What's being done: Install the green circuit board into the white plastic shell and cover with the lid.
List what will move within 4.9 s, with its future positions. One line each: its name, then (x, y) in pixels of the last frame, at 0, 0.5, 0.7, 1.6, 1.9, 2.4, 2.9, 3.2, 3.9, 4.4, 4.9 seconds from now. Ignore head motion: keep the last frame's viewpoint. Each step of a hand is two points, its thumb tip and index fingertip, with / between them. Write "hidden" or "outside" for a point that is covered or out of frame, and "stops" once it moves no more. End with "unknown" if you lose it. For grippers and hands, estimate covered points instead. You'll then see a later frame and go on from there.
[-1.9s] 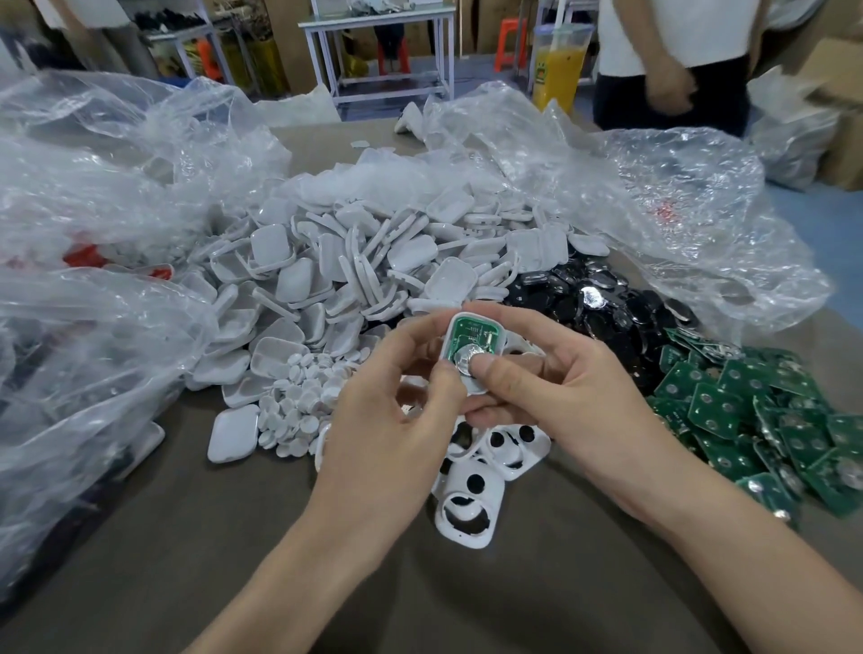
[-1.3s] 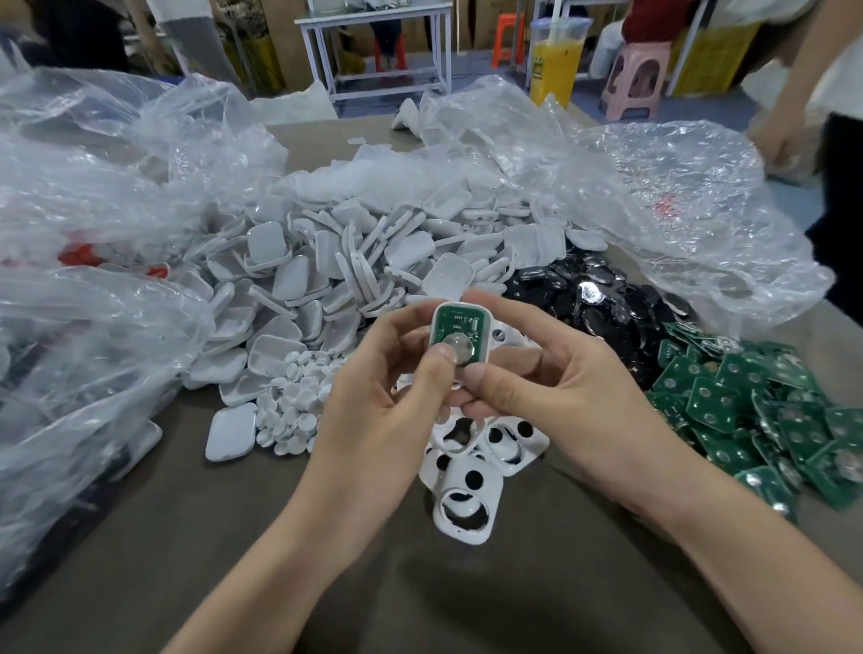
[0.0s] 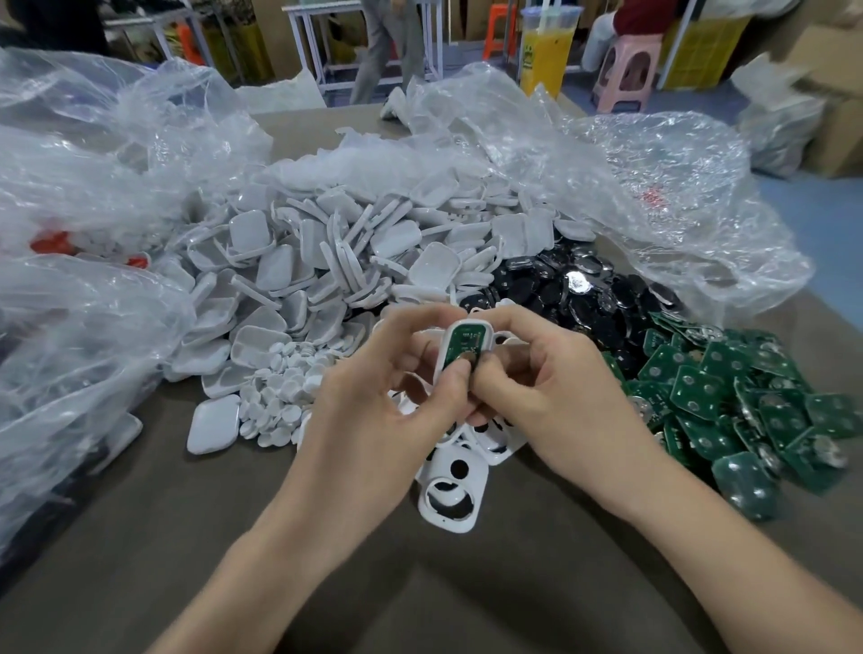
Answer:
white plastic shell with loop: (464, 356) (456, 345) (462, 349) (449, 351) (450, 353) (464, 348) (461, 346) (461, 348) (465, 344) (465, 339) (492, 313)
green circuit board: (465, 348) (454, 338) (462, 343) (448, 343) (448, 346) (462, 343) (459, 336) (461, 340) (465, 337) (466, 332) (494, 309)
left hand: (473, 367)/(471, 319) (458, 353)/(464, 311) (464, 359)/(476, 314) (453, 359)/(458, 320) (452, 360)/(458, 323) (470, 366)/(468, 322) (465, 357)/(468, 313) (450, 346)/(471, 318) (452, 363)/(466, 304) (447, 351)/(456, 304) (450, 357)/(465, 296)
right hand: (472, 365)/(448, 345) (475, 348)/(439, 318) (481, 355)/(441, 323) (491, 360)/(446, 286) (478, 360)/(445, 295) (479, 362)/(454, 315) (476, 339)/(456, 307) (472, 344)/(452, 313) (468, 349)/(454, 309) (466, 346)/(463, 313) (486, 324)/(506, 302)

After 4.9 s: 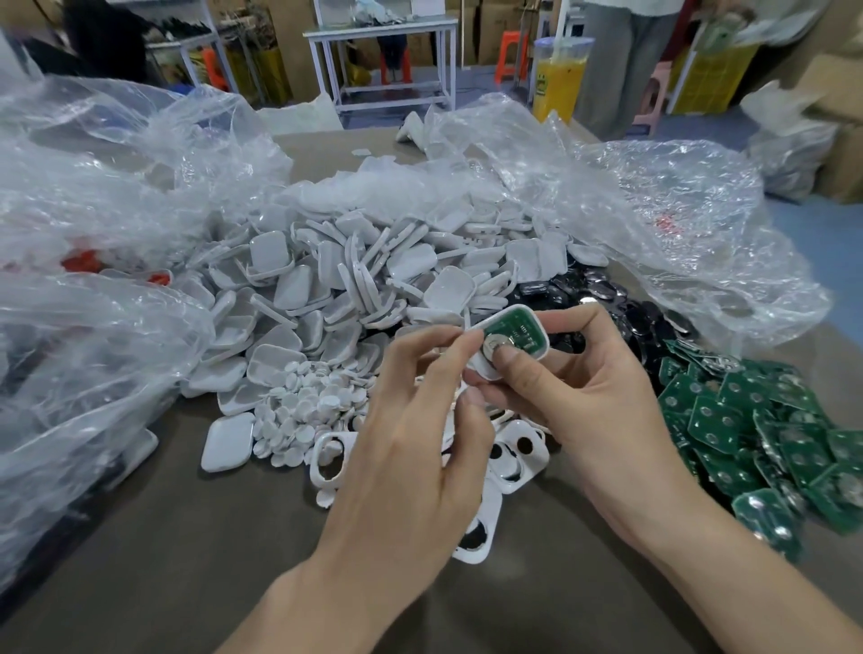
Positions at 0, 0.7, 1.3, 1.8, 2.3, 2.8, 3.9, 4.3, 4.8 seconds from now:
white plastic shell with loop: (508, 341) (503, 345) (490, 357) (475, 368) (480, 365) (480, 366) (474, 367) (474, 371) (473, 375)
green circuit board: (511, 337) (507, 342) (491, 354) (478, 368) (482, 363) (477, 368) stops
left hand: (467, 385)/(482, 324) (464, 393)/(479, 339) (473, 359)/(473, 319) (472, 364)/(490, 335) (473, 382)/(467, 348) (472, 373)/(474, 351) (472, 363)/(475, 329) (472, 376)/(469, 327) (476, 376)/(479, 331)
right hand: (503, 352)/(522, 330) (498, 358)/(513, 333) (483, 376)/(489, 328) (495, 364)/(481, 342) (501, 352)/(468, 327) (504, 351)/(463, 328) (490, 372)/(460, 323) (489, 372)/(460, 322) (483, 377)/(454, 326)

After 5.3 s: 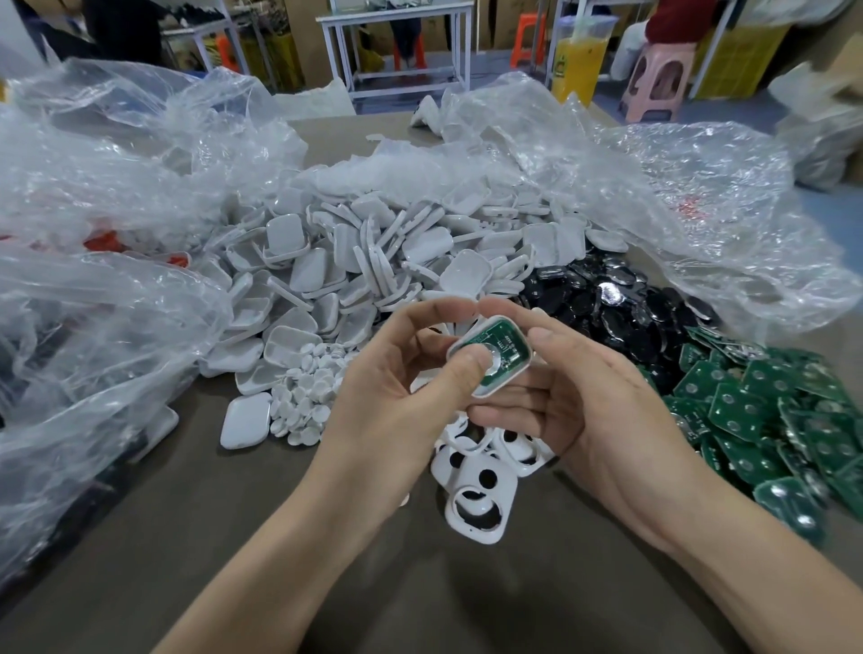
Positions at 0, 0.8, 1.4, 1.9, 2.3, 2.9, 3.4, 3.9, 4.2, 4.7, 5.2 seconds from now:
white plastic shell with loop: (488, 356) (490, 358) (491, 357) (493, 353) (524, 348) (505, 342) (498, 350) (492, 349) (495, 351) (538, 389) (558, 524)
green circuit board: (491, 353) (493, 355) (494, 353) (496, 347) (500, 343) (505, 337) (498, 344) (492, 343) (495, 345) (543, 385) (562, 520)
left hand: (490, 355)/(486, 313) (496, 355)/(503, 324) (495, 356)/(500, 315) (496, 354)/(496, 314) (493, 352)/(490, 329) (502, 360)/(484, 323) (495, 360)/(489, 312) (489, 358)/(497, 325) (486, 356)/(501, 323) (533, 436)/(523, 373) (554, 585)/(542, 532)
right hand: (527, 338)/(475, 311) (508, 353)/(469, 316) (509, 355)/(476, 320) (502, 360)/(474, 317) (516, 357)/(561, 331) (504, 350)/(508, 310) (500, 354)/(499, 319) (505, 352)/(491, 314) (502, 353)/(493, 321) (534, 387)/(549, 363) (606, 489)/(583, 485)

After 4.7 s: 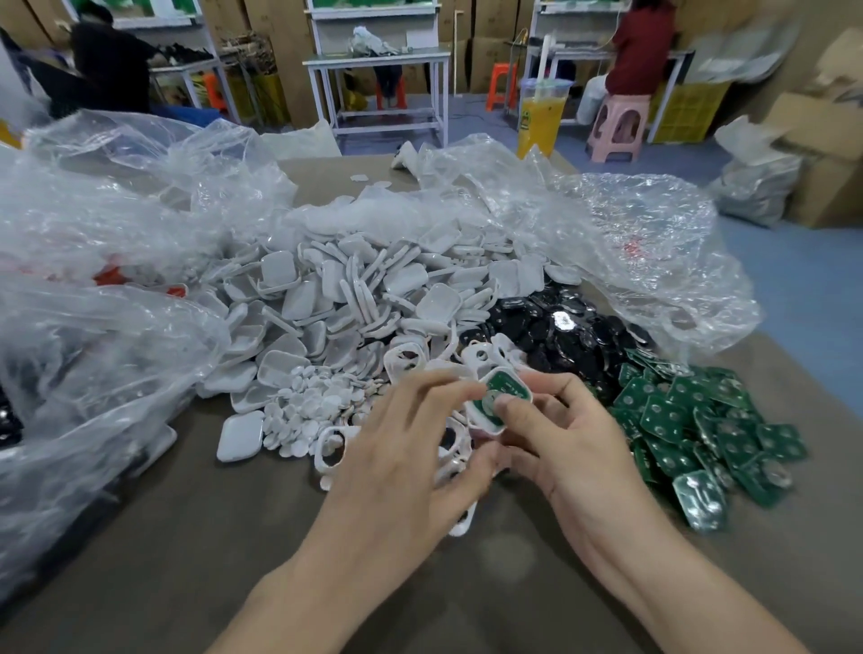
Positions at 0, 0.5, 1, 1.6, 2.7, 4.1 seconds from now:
white plastic shell with loop: (496, 402) (510, 511) (477, 523) (477, 535) stops
green circuit board: (500, 398) (514, 508) (481, 521) (480, 534) stops
left hand: (491, 440)/(483, 388) (508, 562)/(497, 518) (478, 560)/(472, 525) (471, 573)/(481, 528) (476, 540)/(480, 515) (478, 544)/(479, 521)
right hand: (494, 400)/(507, 380) (546, 479)/(531, 479) (533, 460)/(512, 454) (495, 576)/(469, 471) stops

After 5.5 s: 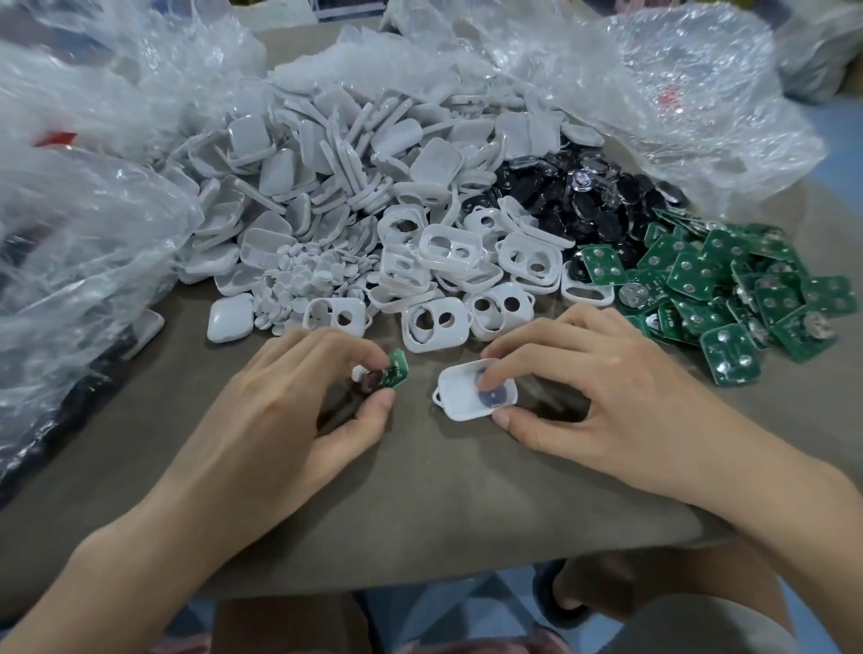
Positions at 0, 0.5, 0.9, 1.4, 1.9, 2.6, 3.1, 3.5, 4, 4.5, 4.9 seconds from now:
green circuit board: (382, 373) (460, 381) (474, 387) (481, 388) (478, 389) (485, 387) (490, 387) (482, 387) stops
left hand: (391, 400)/(385, 371) (460, 403)/(463, 375) (471, 401)/(474, 376) (469, 393)/(482, 380) (469, 397)/(479, 378) (478, 395)/(493, 387) (467, 393)/(496, 382) (388, 372)/(434, 365) (366, 336)/(385, 314) (393, 274)/(380, 269) (304, 231)/(314, 245)
right hand: (494, 412)/(481, 394) (497, 421)/(484, 344) (493, 426)/(478, 348) (493, 424)/(477, 341) (495, 422)/(476, 342) (496, 426)/(473, 342) (496, 429)/(474, 347) (495, 424)/(473, 352) (523, 352)/(500, 313) (444, 258)/(437, 232) (467, 246)/(464, 234)

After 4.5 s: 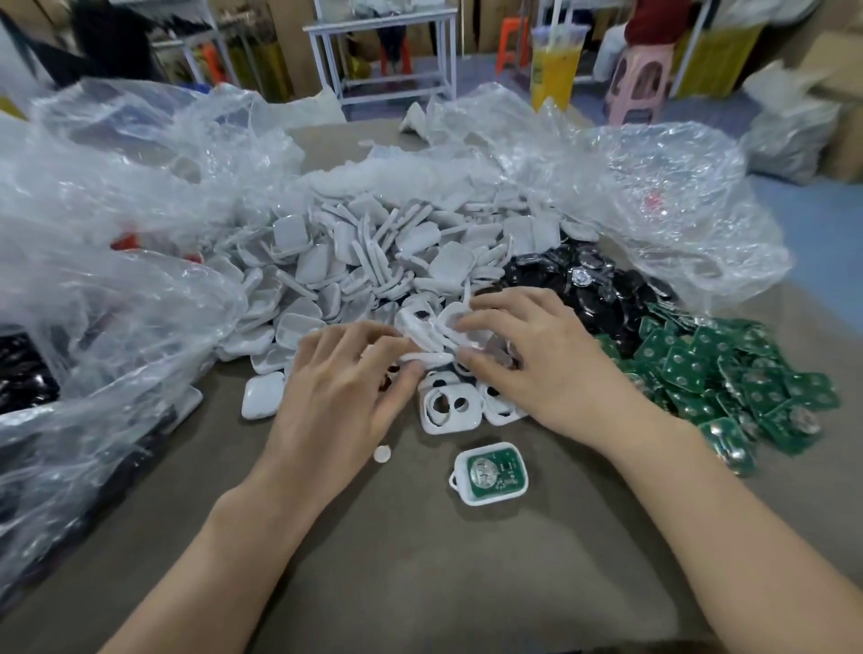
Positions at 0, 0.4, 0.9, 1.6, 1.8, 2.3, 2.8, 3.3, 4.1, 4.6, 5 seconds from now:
white plastic lid: hidden hidden hidden (447, 309) (446, 310) (448, 309) (444, 306) (449, 300) (453, 355) (486, 461) (488, 470)
left hand: (413, 363)/(400, 355) (337, 322)/(343, 332) (306, 287)/(290, 285) (418, 289)/(434, 303) (408, 295)/(438, 299) (418, 304)/(445, 300) (411, 305)/(430, 309) (405, 307)/(434, 304) (446, 391)/(447, 350) (475, 492)/(483, 457) (481, 507)/(482, 471)
right hand: (459, 350)/(452, 322) (479, 338)/(476, 324) (485, 342)/(469, 318) (458, 325)/(450, 282) (469, 328)/(452, 288) (477, 318)/(448, 293) (482, 315)/(456, 303) (482, 299)/(474, 316) (536, 304)/(510, 305) (505, 506)/(485, 399) (509, 503)/(477, 407)

